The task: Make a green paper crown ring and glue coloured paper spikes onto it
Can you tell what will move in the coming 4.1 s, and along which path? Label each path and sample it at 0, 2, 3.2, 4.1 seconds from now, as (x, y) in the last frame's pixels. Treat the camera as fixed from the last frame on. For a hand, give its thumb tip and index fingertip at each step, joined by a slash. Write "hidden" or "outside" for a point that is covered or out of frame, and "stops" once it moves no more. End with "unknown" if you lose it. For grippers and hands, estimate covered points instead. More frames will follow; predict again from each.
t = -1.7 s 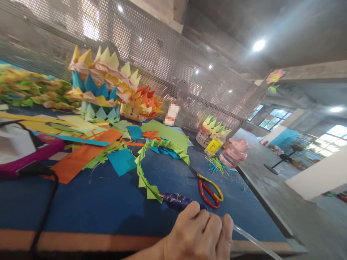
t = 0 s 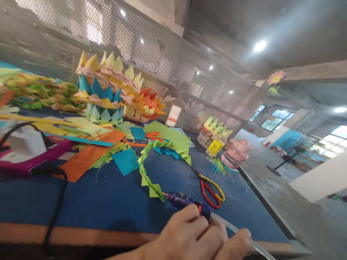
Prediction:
dark blue hot glue gun: (189, 204) (190, 206) (191, 205) (197, 210)
left hand: (224, 228)/(224, 228) (157, 186)/(159, 193) stops
right hand: (194, 210)/(183, 215) (185, 214)/(187, 211) (185, 214)/(183, 212) (191, 216)/(189, 213)

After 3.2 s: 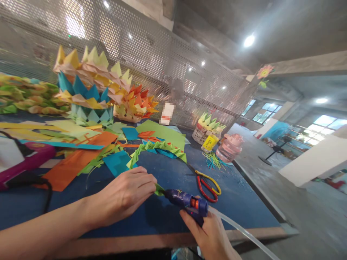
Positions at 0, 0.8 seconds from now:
dark blue hot glue gun: (188, 202) (195, 206)

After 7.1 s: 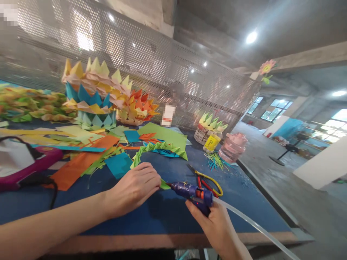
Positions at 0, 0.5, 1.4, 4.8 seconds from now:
dark blue hot glue gun: (194, 194) (189, 194) (187, 195) outside
left hand: (160, 184)/(160, 189) (160, 185)/(160, 192) (160, 186)/(160, 192) outside

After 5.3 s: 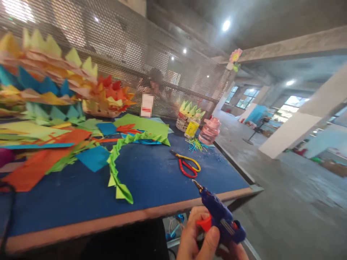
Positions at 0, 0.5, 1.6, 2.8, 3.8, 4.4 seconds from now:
green folded paper crown strip: (125, 142) (125, 142) (130, 137) stops
dark blue hot glue gun: (220, 216) (206, 193) (170, 176) (168, 175) (208, 165) (219, 161)
left hand: (215, 228)/(218, 225) (142, 202)/(150, 207) (139, 173)/(143, 176) stops

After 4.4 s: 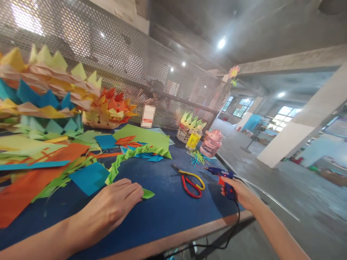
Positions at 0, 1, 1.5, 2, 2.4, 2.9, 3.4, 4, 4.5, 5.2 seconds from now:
green folded paper crown strip: (131, 153) (131, 152) (124, 154) (121, 159) (127, 161) (129, 163) (128, 163) (127, 162) (132, 161) (132, 160)
left hand: (141, 198)/(146, 200) (138, 195)/(137, 203) (128, 192)/(127, 198) (122, 183)/(121, 190) (122, 187)/(118, 192) (122, 185)/(120, 190) (123, 183)/(121, 189) (123, 182)/(122, 192) (130, 185)/(133, 183) (124, 189)/(122, 200)
right hand: (218, 177)/(221, 182) (177, 155)/(168, 154) (165, 161)/(150, 162) (142, 186)/(142, 179) (138, 180)/(141, 182) (137, 182)/(143, 186) (134, 184)/(140, 189) (132, 192)/(136, 186) (133, 191)/(137, 190) (131, 193)/(132, 198)

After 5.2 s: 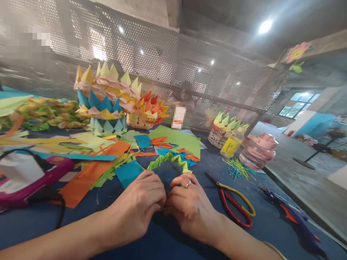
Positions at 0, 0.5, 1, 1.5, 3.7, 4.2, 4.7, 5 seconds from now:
green folded paper crown strip: (169, 166) (169, 166) (171, 167) (169, 173) (171, 180) stops
small blue paper square: (143, 141) (143, 141) (143, 141) (143, 141) (143, 141) (146, 132) (147, 135) (148, 138)
left hand: (159, 197)/(158, 210) (159, 189)/(159, 200) (160, 189)/(159, 201) (158, 190)/(157, 198) (153, 129)/(153, 127) (146, 126)/(144, 125) unknown
right hand: (166, 203)/(166, 209) (167, 205)/(167, 196) (170, 201)/(170, 201) (179, 178)/(176, 182) (192, 171)/(188, 178) (195, 168)/(188, 174) (195, 171)/(185, 175) (191, 193)/(175, 186)

